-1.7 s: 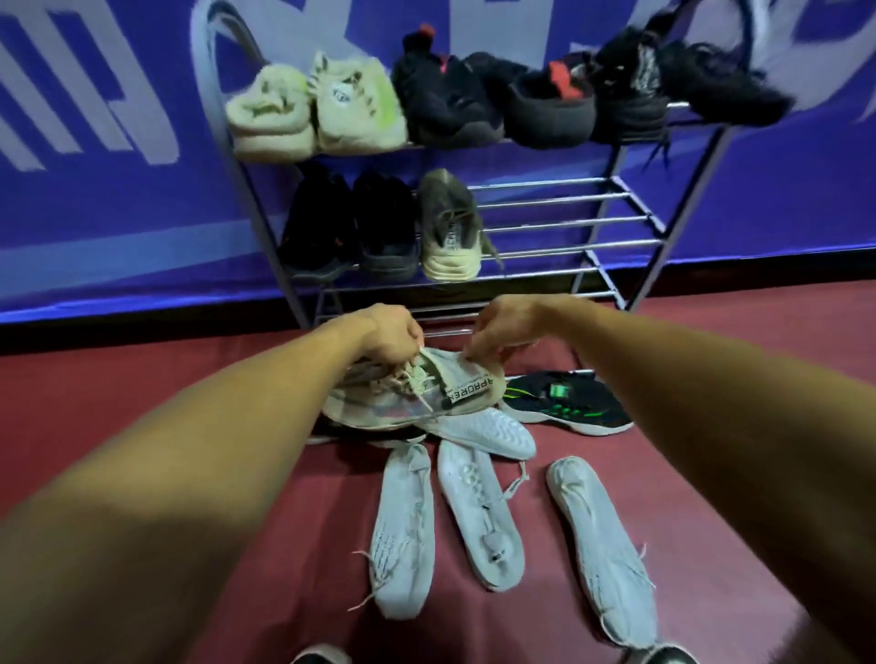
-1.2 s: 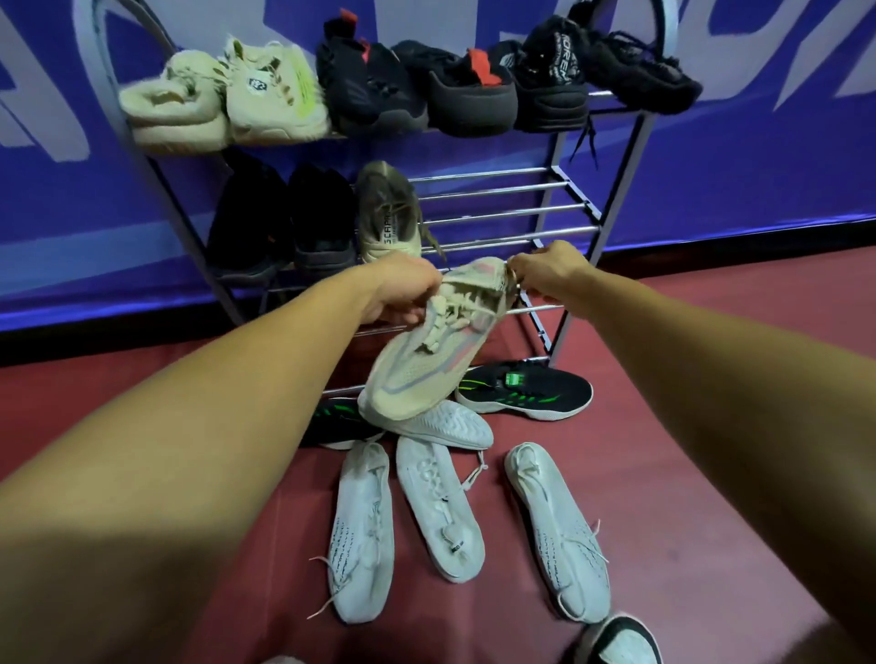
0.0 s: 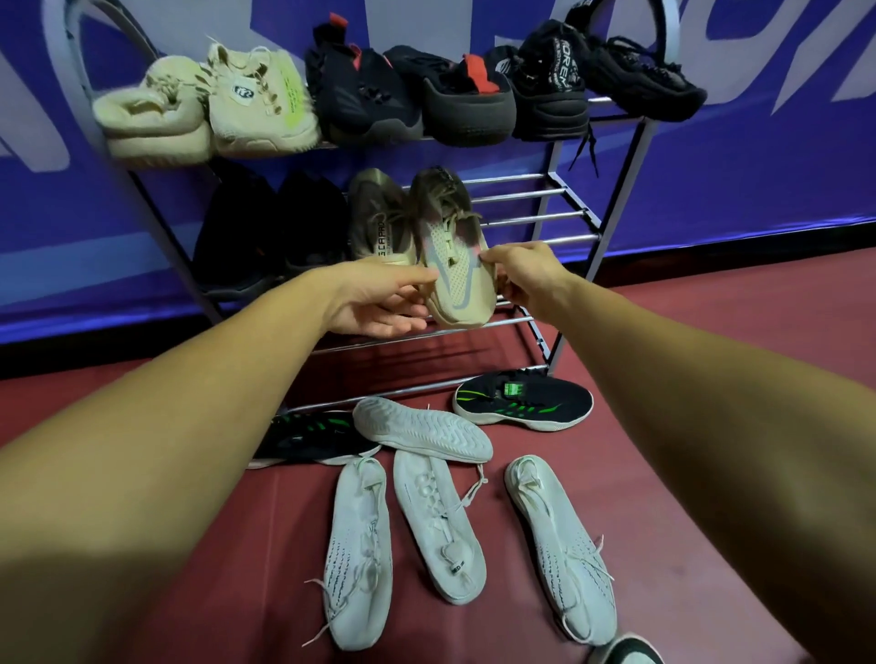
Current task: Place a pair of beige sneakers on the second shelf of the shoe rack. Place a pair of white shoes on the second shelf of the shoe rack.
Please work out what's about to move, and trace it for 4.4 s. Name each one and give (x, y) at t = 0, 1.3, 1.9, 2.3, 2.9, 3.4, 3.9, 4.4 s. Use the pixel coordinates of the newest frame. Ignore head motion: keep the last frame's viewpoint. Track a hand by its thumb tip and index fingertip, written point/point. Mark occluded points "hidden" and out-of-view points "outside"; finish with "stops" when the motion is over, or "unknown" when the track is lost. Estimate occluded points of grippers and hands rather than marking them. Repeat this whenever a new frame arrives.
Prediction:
beige sneaker with pink and grey stripes: (452, 253) (449, 229) (448, 224) (450, 230) stops
left hand: (441, 275)/(426, 300) (456, 270)/(451, 279) (455, 263)/(448, 279) (430, 290)/(428, 302) (421, 344)/(420, 354) (394, 396)/(390, 403) (369, 436)/(361, 444) (375, 419)/(364, 425)
right hand: (485, 257)/(481, 265) (475, 266)/(473, 275) (468, 246)/(472, 271) (482, 277)/(480, 303) (441, 339)/(448, 347) (434, 398)/(446, 397) (435, 440)/(448, 427) (423, 444)/(443, 428)

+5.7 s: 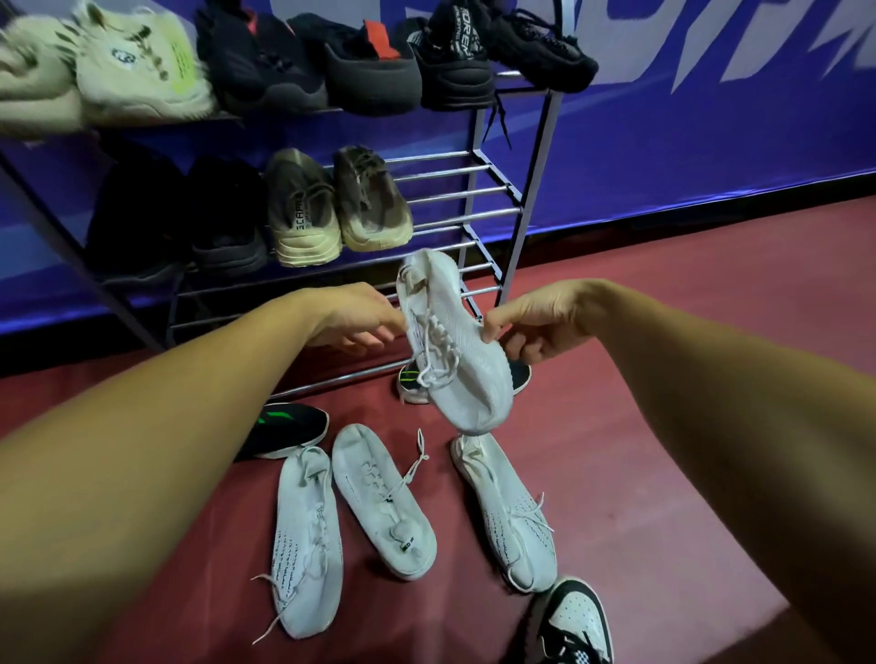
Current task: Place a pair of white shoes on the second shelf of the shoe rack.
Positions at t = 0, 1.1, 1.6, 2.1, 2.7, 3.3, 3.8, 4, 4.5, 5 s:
white lace-up shoe: (453, 342) (465, 218) (457, 209) (450, 188) (447, 185) (442, 202) stops
white shoe with black heel label: (385, 501) (385, 501) (385, 501) (385, 501) (385, 501) (385, 501) (385, 501) (384, 497) (385, 489) (427, 425)
left hand: (410, 328)/(403, 333) (456, 242)/(451, 248) (466, 249)/(454, 236) (462, 232)/(453, 235) (442, 246)/(436, 246) (367, 363)/(370, 354) (349, 474)/(350, 466) (348, 478)/(343, 470) (354, 484)/(345, 465) (408, 418)/(396, 398)
right hand: (489, 349)/(496, 331) (488, 229)/(480, 229) (480, 215)/(476, 238) (490, 226)/(486, 223) (466, 222)/(469, 238) (383, 354)/(395, 359) (369, 455)/(389, 465) (366, 461)/(389, 468) (397, 471)/(400, 466) (438, 412)/(451, 407)

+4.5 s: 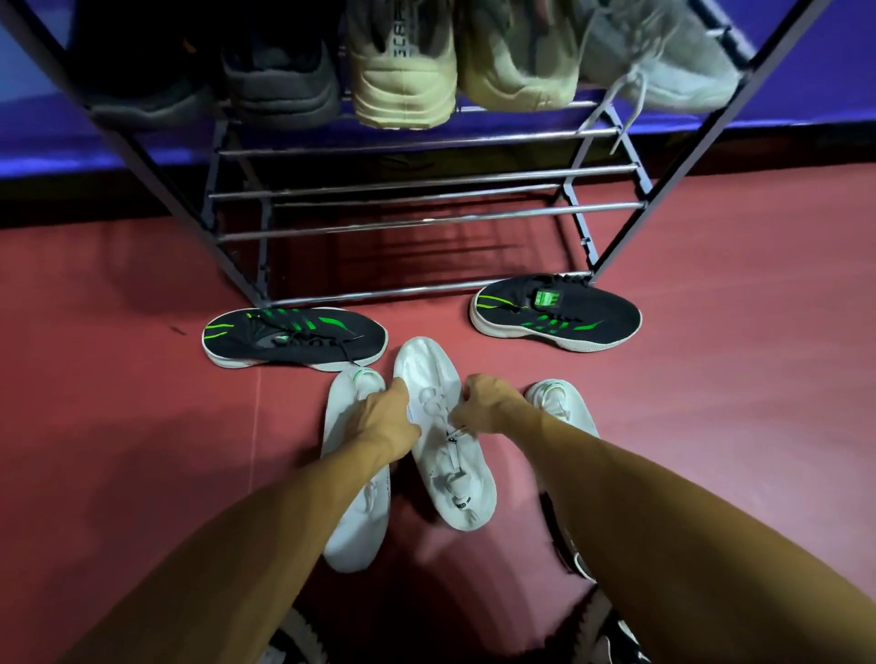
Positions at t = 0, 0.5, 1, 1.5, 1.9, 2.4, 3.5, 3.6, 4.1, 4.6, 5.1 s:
white shoe with black heel label: (445, 433) (518, 382) (619, 306) (621, 170) (680, 52) outside (692, 21) (692, 24) outside stops
left hand: (412, 423)/(403, 399) (498, 371)/(484, 341) (606, 268)/(582, 271) (632, 102)/(616, 116) (759, 34)/outside outside (674, 99)/(672, 111) (675, 99)/(670, 114) (654, 166)/(648, 185) (521, 290)/(517, 302) (511, 331)/(513, 324)
right hand: (463, 418)/(465, 410) (537, 369)/(561, 371) (684, 295)/(707, 277) (706, 154)/(749, 139) (780, 33)/(779, 42) outside/(801, 35) (814, 8)/(785, 71) (813, 28)/(780, 81) (743, 103)/(702, 172) (575, 277)/(591, 297) (547, 337)/(555, 335)

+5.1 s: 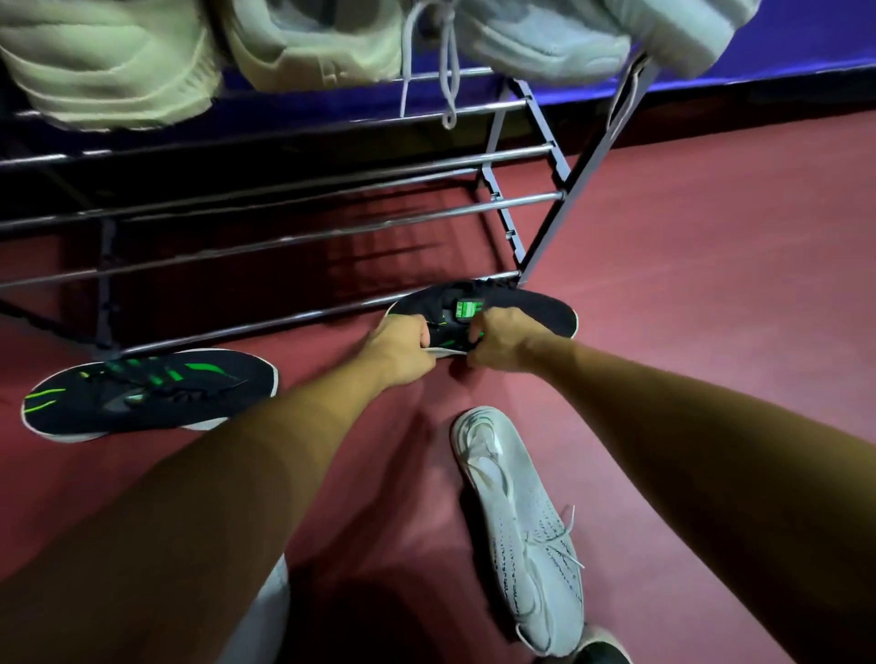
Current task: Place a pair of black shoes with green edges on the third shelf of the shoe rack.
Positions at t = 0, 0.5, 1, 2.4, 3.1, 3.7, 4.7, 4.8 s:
black shoe with green stripes and tag: (476, 315) (478, 317) (383, 353) outside outside outside stops
left hand: (426, 357)/(428, 348) (439, 347)/(432, 339) (340, 367)/(335, 366) outside outside outside (83, 410)/(80, 411) (105, 412)/(104, 414)
right hand: (469, 360)/(479, 354) (486, 333)/(486, 332) (410, 335)/(415, 330) (37, 243)/(42, 245) (54, 266)/(82, 282) (64, 262)/(90, 281) (189, 367)/(229, 365) (200, 369)/(236, 366)

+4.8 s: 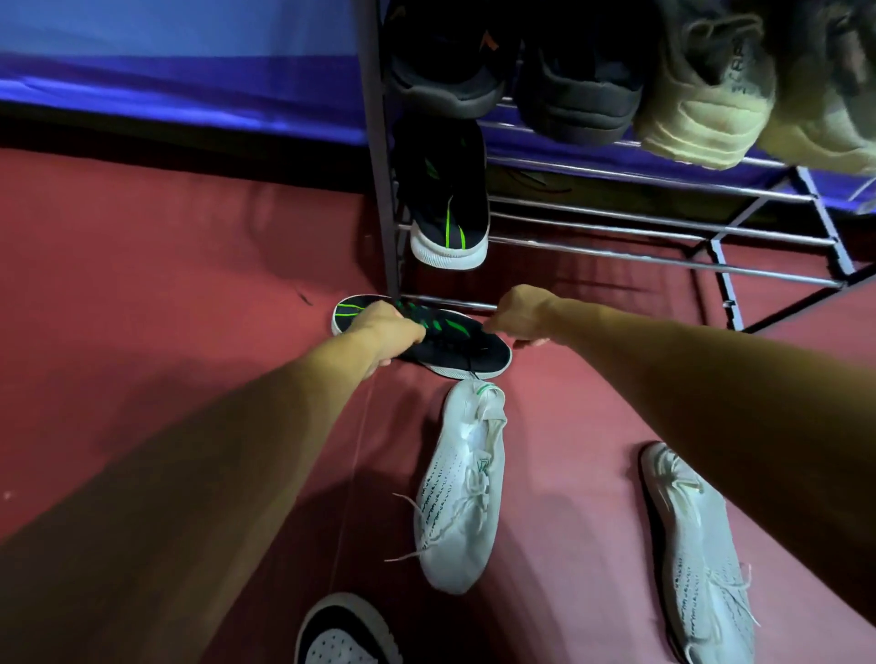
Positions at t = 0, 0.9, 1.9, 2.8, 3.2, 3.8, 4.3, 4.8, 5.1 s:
black shoe with green stripes: (430, 337) (432, 324) (616, 379) (594, 295) (596, 251) (563, 223) (532, 211) stops
left hand: (421, 334)/(416, 335) (435, 340)/(425, 347) (539, 387)/(552, 389) (516, 341)/(520, 330) (523, 292)/(525, 269) (553, 265)/(535, 253) (528, 255)/(507, 219) (522, 273)/(502, 226) (514, 325)/(510, 291)
right hand: (485, 327)/(503, 334) (505, 332)/(506, 336) (616, 305)/(644, 352) (621, 285)/(638, 281) (613, 276)/(645, 288) (603, 270)/(613, 268) (572, 239)/(578, 246) (565, 259)/(576, 261) (574, 323)/(580, 329)

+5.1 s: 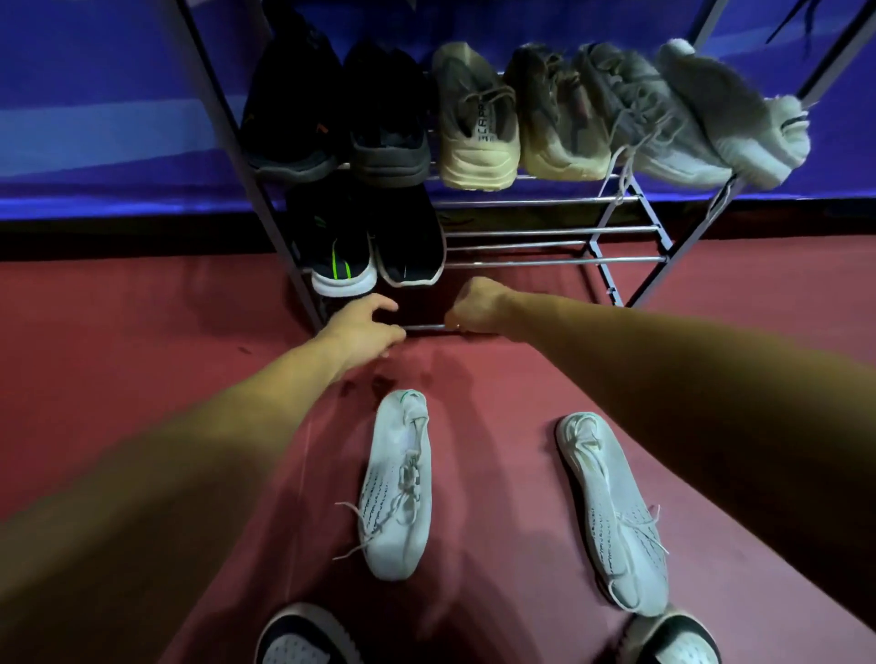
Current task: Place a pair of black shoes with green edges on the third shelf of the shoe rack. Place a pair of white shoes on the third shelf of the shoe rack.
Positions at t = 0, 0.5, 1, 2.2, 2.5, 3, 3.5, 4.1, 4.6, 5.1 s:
white perforated knit shoe: (396, 485) (396, 485) (396, 487) (498, 287) (495, 266) (493, 245) (488, 239) stops
left hand: (403, 333)/(399, 308) (389, 406)/(385, 399) (380, 450)/(369, 413) (461, 348)/(458, 346) (466, 314)/(474, 306) (475, 273)/(470, 272) (483, 268)/(475, 276) (487, 273)/(476, 279) (500, 300)/(496, 300) (560, 385)/(559, 387)
right hand: (450, 323)/(456, 328) (425, 422)/(439, 424) (400, 442)/(399, 431) (519, 239)/(533, 248) (514, 259)/(524, 262) (519, 284)/(535, 285) (516, 275)/(525, 268) (512, 274)/(531, 276) (546, 310)/(552, 321) (581, 398)/(589, 408)

